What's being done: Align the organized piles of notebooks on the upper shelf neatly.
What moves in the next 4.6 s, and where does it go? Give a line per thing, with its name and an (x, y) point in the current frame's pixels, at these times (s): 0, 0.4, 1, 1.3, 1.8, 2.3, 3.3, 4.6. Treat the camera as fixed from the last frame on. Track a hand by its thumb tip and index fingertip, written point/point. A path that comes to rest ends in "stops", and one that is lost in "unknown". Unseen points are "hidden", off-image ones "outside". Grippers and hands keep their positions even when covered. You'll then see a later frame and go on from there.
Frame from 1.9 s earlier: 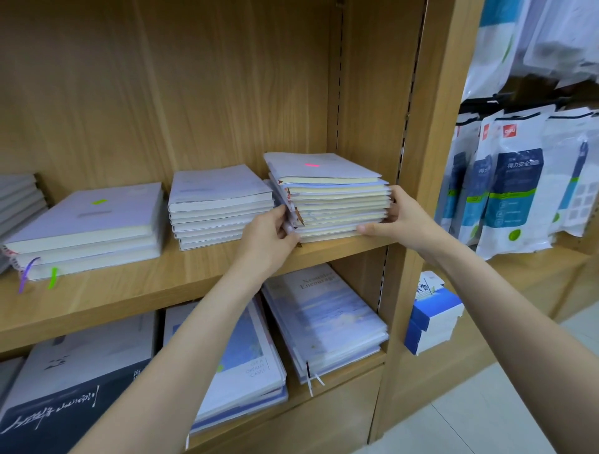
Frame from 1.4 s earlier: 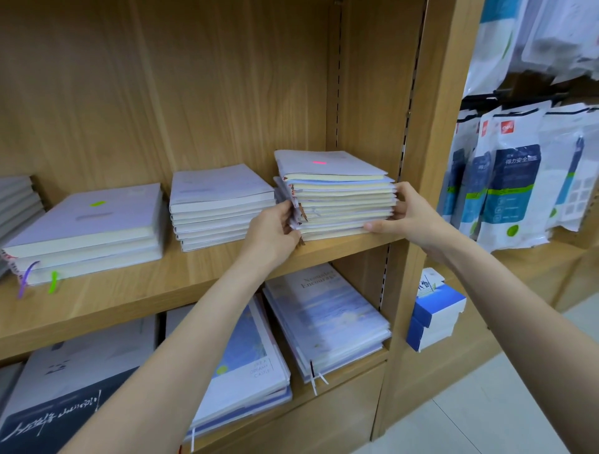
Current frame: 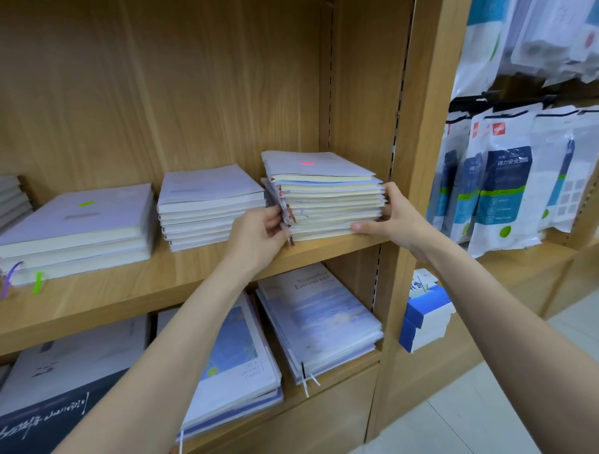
left hand: (288, 229)/(292, 203) (289, 236)/(284, 200) (299, 237)/(291, 210) (293, 227)/(287, 203) (287, 242)/(291, 212) (287, 226)/(289, 210) (284, 231)/(286, 211) (292, 235)/(280, 186)
right hand: (350, 228)/(364, 197) (349, 230)/(364, 192) (339, 217)/(355, 193) (342, 214)/(359, 192) (350, 233)/(361, 193) (351, 216)/(358, 192) (346, 229)/(367, 208) (348, 216)/(367, 186)

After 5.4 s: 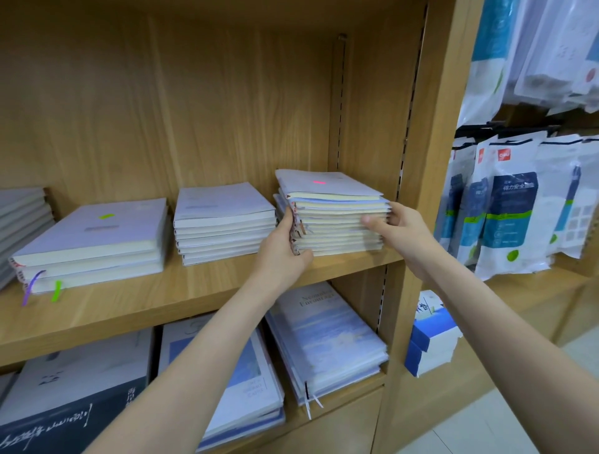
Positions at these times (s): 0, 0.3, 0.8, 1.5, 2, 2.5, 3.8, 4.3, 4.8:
left hand: (313, 254)/(297, 202) (312, 253)/(290, 200) (295, 230)/(295, 213) (296, 226)/(279, 196) (288, 217)/(282, 188) (298, 206)/(285, 182) (305, 207)/(284, 180) (296, 232)/(290, 196) (297, 256)/(298, 207)
right hand: (360, 214)/(363, 203) (358, 213)/(364, 202) (364, 232)/(364, 207) (365, 216)/(388, 192) (361, 205)/(370, 183) (360, 200)/(374, 187) (368, 197)/(370, 186) (361, 211)/(374, 184) (361, 242)/(381, 182)

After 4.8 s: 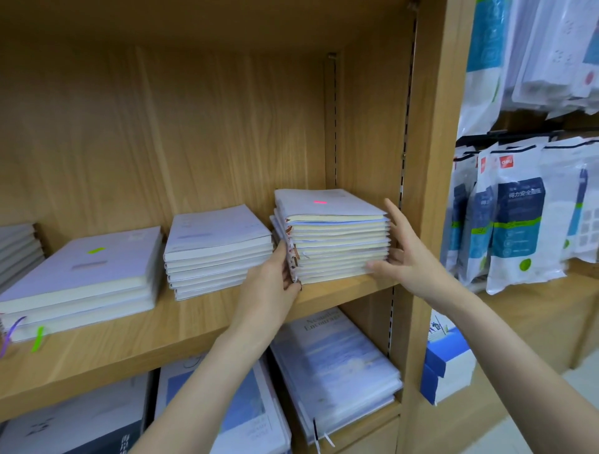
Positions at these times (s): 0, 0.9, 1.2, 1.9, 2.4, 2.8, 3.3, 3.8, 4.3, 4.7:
tall stack of lavender notebooks with pink sticker: (331, 234) (326, 226) (328, 224) stops
left hand: (297, 283)/(295, 231) (292, 257)/(287, 228) (301, 259)/(290, 223) (306, 254)/(305, 237) (324, 263)/(312, 221) (322, 262)/(309, 223) (334, 253)/(306, 221) (337, 258)/(306, 222) (307, 256)/(295, 223) (316, 253)/(282, 200)
right hand: (364, 264)/(381, 200) (366, 248)/(378, 195) (359, 242)/(373, 214) (361, 231)/(374, 235) (338, 228)/(374, 195) (339, 231)/(373, 196) (342, 232)/(371, 199) (341, 240)/(375, 203) (349, 233)/(369, 215) (362, 212)/(366, 188)

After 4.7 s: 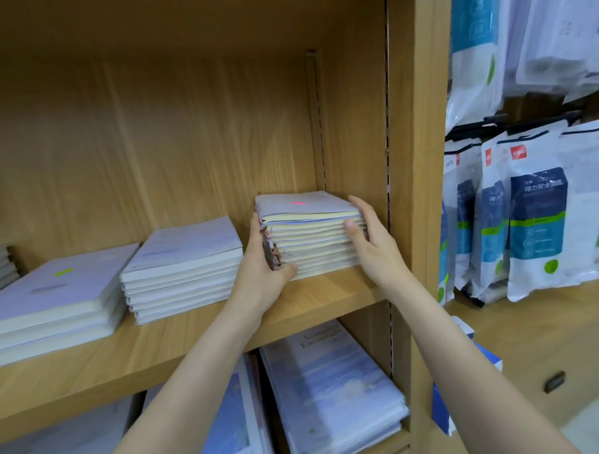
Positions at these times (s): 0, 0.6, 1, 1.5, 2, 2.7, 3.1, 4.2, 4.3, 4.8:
left hand: (296, 265)/(256, 209) (298, 269)/(272, 211) (288, 268)/(265, 207) (274, 293)/(267, 245) (275, 291)/(272, 243) (275, 257)/(270, 243) (298, 234)/(263, 196) (279, 298)/(292, 252) (280, 295)/(294, 254) (278, 217)/(267, 200)
right hand: (344, 217)/(349, 190) (346, 214)/(356, 191) (349, 216)/(354, 192) (359, 262)/(361, 231) (360, 270)/(367, 227) (364, 269)/(370, 225) (356, 254)/(370, 198) (363, 251)/(360, 199) (362, 250)/(360, 198) (364, 250)/(364, 197)

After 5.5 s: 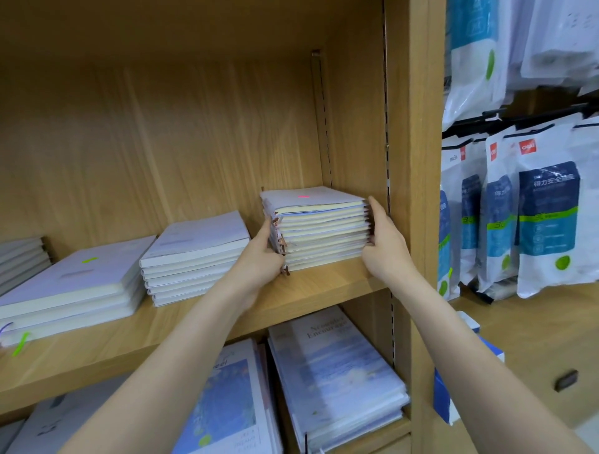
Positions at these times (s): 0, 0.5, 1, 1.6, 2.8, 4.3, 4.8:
left hand: (285, 257)/(281, 207) (284, 265)/(281, 214) (286, 264)/(281, 219) (295, 257)/(290, 223) (290, 224)/(286, 204) (291, 264)/(300, 257) (302, 236)/(285, 217)
right hand: (357, 239)/(368, 193) (377, 248)/(363, 219) (354, 244)/(323, 198) (343, 256)/(310, 211) (345, 259)/(319, 216) (348, 269)/(348, 226) (348, 273)/(333, 223)

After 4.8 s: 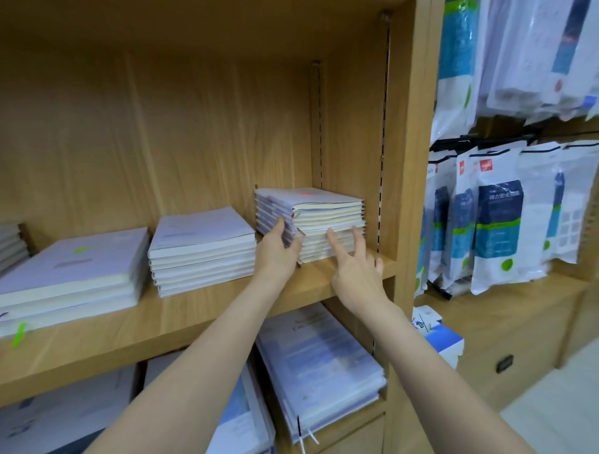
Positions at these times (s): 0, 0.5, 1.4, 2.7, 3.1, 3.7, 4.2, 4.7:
left hand: (302, 234)/(284, 215) (296, 231)/(283, 215) (293, 223)/(297, 219) (292, 241)/(280, 202) (274, 235)/(266, 203) (280, 266)/(295, 239) (208, 304)/(214, 255) outside
right hand: (343, 269)/(331, 223) (341, 265)/(327, 223) (339, 263)/(334, 222) (344, 254)/(317, 199) (342, 249)/(339, 204) (350, 261)/(334, 238) (294, 269)/(298, 231) outside

